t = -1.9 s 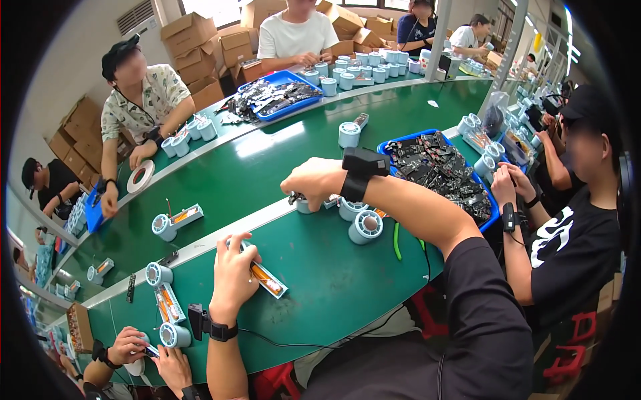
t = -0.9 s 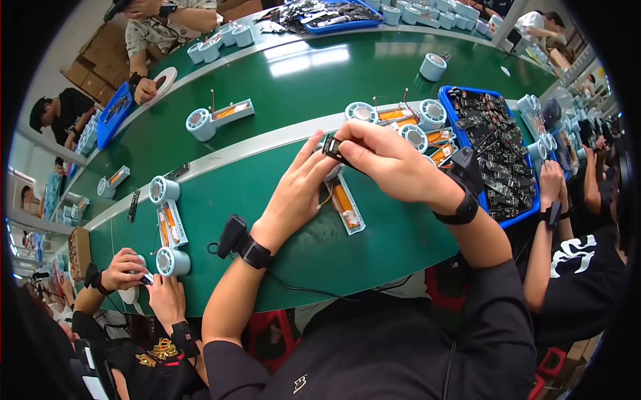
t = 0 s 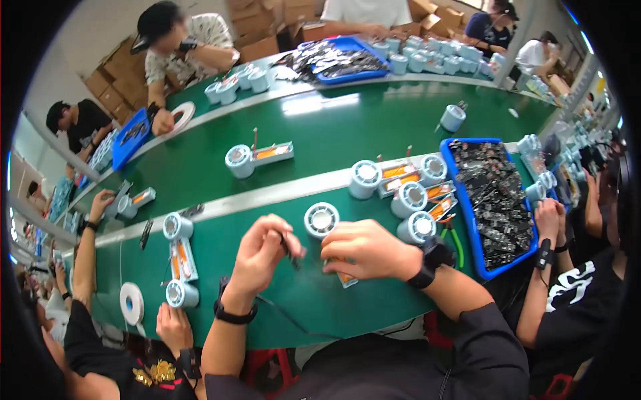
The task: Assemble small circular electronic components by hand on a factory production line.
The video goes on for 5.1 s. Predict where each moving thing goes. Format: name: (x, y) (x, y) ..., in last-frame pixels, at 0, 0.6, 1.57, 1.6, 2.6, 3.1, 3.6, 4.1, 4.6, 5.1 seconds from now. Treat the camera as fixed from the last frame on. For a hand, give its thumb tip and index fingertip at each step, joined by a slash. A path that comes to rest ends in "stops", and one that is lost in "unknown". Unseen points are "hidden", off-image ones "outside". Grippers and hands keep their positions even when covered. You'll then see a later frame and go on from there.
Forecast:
small black circuit board: (288, 248) (320, 240) hidden hidden (305, 247) (310, 250) (317, 249) (318, 253) (320, 263) (326, 268)
left hand: (281, 232)/(288, 217) (320, 243)/(325, 227) (319, 253)/(326, 246) (322, 254)/(329, 247) (318, 253)/(314, 230) (317, 257)/(314, 235) (322, 257)/(319, 234) (318, 259)/(317, 242) (320, 266)/(325, 251) (323, 277)/(330, 261)
right hand: (332, 257)/(329, 249) (333, 240)/(323, 232) (327, 250)/(332, 242) (329, 251)/(335, 243) (322, 244)/(320, 236) (330, 246)/(316, 239) (334, 246)/(325, 239) (323, 259)/(317, 250) (340, 236)/(340, 235) (326, 243)/(326, 240)

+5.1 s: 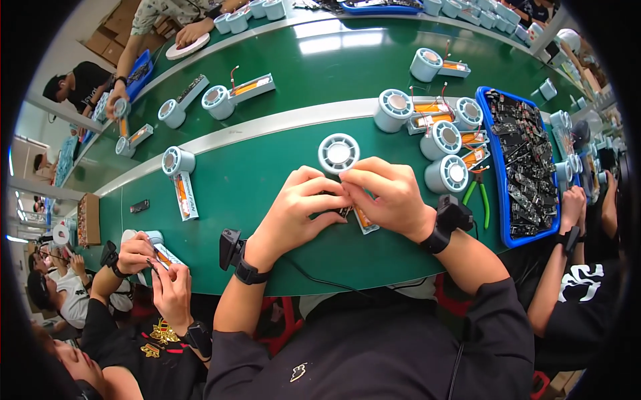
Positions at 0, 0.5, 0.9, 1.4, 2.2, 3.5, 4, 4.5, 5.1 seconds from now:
light blue handheld fan body with orange battery: (346, 172) (346, 172) (346, 172) (346, 172) (340, 173) (338, 177) (368, 222) (368, 230) (364, 237)
small black circuit board: (343, 210) (336, 215) (326, 200) (312, 178) (307, 165) (311, 203) (361, 248) (350, 252) (347, 253)
light blue handheld fan body with orange battery: (235, 96) (235, 96) (235, 96) (235, 96) (235, 96) (235, 96) (311, 85) (311, 128) (311, 128)
light blue handheld fan body with orange battery: (133, 141) (133, 141) (133, 141) (133, 141) (133, 141) (133, 141) (133, 141) (197, 106) (291, 165)
left hand: (339, 221)/(348, 202) (331, 225)/(344, 207) (324, 219)/(339, 203) (329, 218)/(338, 200) (326, 203)/(334, 188) (340, 135)/(334, 120) (302, 100)/(304, 79) (216, 96)/(199, 86) (271, 168)/(275, 141)
right hand: (346, 182)/(347, 177) (339, 178)/(353, 164) (339, 177)/(345, 167) (342, 187)/(336, 183) (341, 195)/(326, 175) (334, 217)/(326, 182) (375, 254)/(374, 222) (381, 251)/(381, 219) (376, 254)/(376, 227)

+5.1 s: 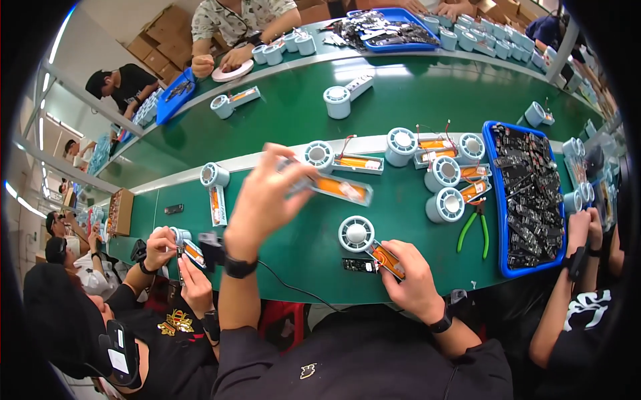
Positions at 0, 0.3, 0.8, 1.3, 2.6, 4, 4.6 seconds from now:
light blue handheld fan body with orange battery: (374, 250) (374, 249) (374, 246) (367, 251) (360, 266) (364, 297) (362, 284)
small black circuit board: (360, 265) (360, 265) (359, 263) (356, 269) (365, 284) (372, 316) (371, 303)
light blue handheld fan body with orange battery: (320, 184) (342, 191) (353, 171) (344, 179) stops
light blue handheld fan body with orange battery: (233, 102) (233, 102) (233, 102) (263, 94) (305, 227) (384, 227) (379, 204)
left hand: (305, 187)/(311, 166) (338, 203)/(341, 177) (359, 183)/(364, 148) (266, 101)/(255, 84) (327, 240)/(285, 216) (373, 231)/(374, 216) (343, 288)/(328, 265)
right hand: (385, 269)/(386, 245) (385, 273)/(386, 249) (386, 270)/(386, 246) (380, 271)/(381, 246) (379, 282)/(370, 274) (388, 304)/(377, 301) (387, 284)/(378, 276)

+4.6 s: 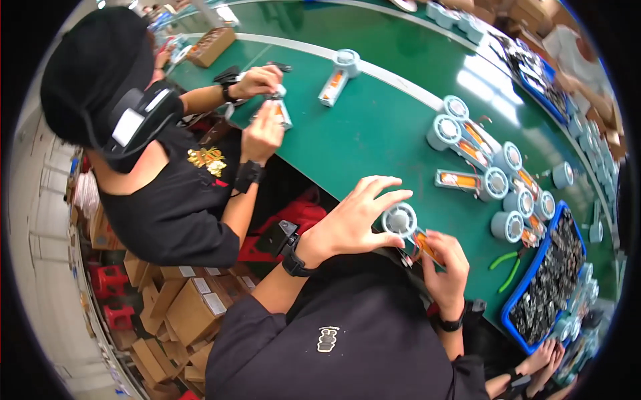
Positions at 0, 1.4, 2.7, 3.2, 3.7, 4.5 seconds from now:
light blue handheld fan body with orange battery: (414, 234) (427, 219) (437, 222) (433, 214) (423, 214) (424, 221)
small black circuit board: (404, 257) (435, 228) (443, 226) (444, 232) (434, 236) (437, 245)
left hand: (400, 224)/(406, 196) (426, 222)/(429, 213) (429, 228)/(424, 220) (421, 222)/(423, 214) (412, 221)/(418, 209) (413, 219)/(427, 215)
right hand: (426, 252)/(429, 238) (429, 232)/(432, 223) (441, 237)/(444, 222) (437, 241)/(441, 224) (431, 242)/(441, 228) (430, 251)/(442, 237)

